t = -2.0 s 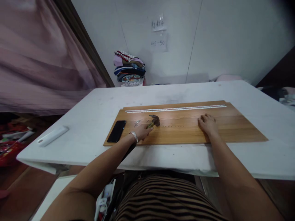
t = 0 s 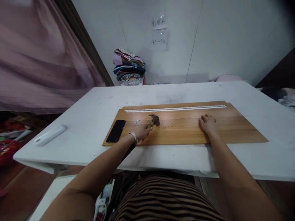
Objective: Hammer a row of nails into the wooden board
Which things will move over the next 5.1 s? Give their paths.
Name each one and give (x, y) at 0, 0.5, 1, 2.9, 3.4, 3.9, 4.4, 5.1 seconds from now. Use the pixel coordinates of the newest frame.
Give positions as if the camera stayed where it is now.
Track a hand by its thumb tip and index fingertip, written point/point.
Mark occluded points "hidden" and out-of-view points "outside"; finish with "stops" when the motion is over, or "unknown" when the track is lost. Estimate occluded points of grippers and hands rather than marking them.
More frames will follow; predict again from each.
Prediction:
claw hammer with yellow and black handle: (152, 123) (151, 124) (151, 123) (153, 120) (178, 135) (172, 123) (169, 123) (169, 121)
left hand: (152, 128)/(151, 130) (152, 128)/(151, 131) (152, 128)/(150, 131) (155, 124)/(156, 124) (177, 131)/(178, 122) (147, 128)/(150, 124) (150, 128)/(151, 127) (149, 128)/(151, 128)

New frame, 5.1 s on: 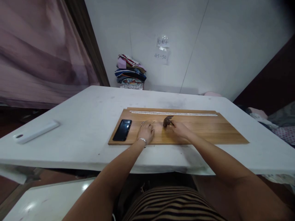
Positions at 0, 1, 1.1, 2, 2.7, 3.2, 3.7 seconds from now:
left hand: (153, 129)/(153, 130) (152, 130)/(153, 131) (151, 130)/(153, 131) (151, 130)/(154, 130) (152, 130)/(154, 131) (152, 123)/(152, 126) (150, 126)/(151, 127)

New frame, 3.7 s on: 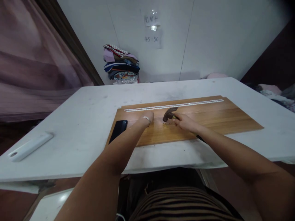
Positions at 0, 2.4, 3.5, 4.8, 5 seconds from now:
claw hammer with yellow and black handle: (175, 117) (172, 118) (172, 118) (191, 123) (192, 123)
left hand: (149, 123)/(150, 123) (145, 121)/(148, 119) (146, 122)/(147, 123) (159, 119)/(160, 120) (161, 119)/(163, 120)
right hand: (173, 120)/(170, 120) (170, 121)/(168, 120) (169, 121)/(167, 120) (181, 116)/(184, 118) (181, 115)/(184, 118)

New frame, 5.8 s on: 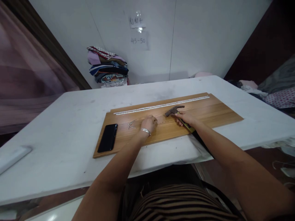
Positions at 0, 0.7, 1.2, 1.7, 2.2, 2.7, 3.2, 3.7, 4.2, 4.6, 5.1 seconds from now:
claw hammer with yellow and black handle: (183, 122) (182, 121) (182, 121) (173, 117) (168, 117) stops
left hand: (155, 121)/(157, 123) (152, 119)/(152, 116) (149, 120)/(150, 120) stops
right hand: (173, 115)/(174, 116) (173, 114)/(175, 116) (173, 115)/(176, 116) (169, 119)/(168, 120) (165, 120)/(163, 120) stops

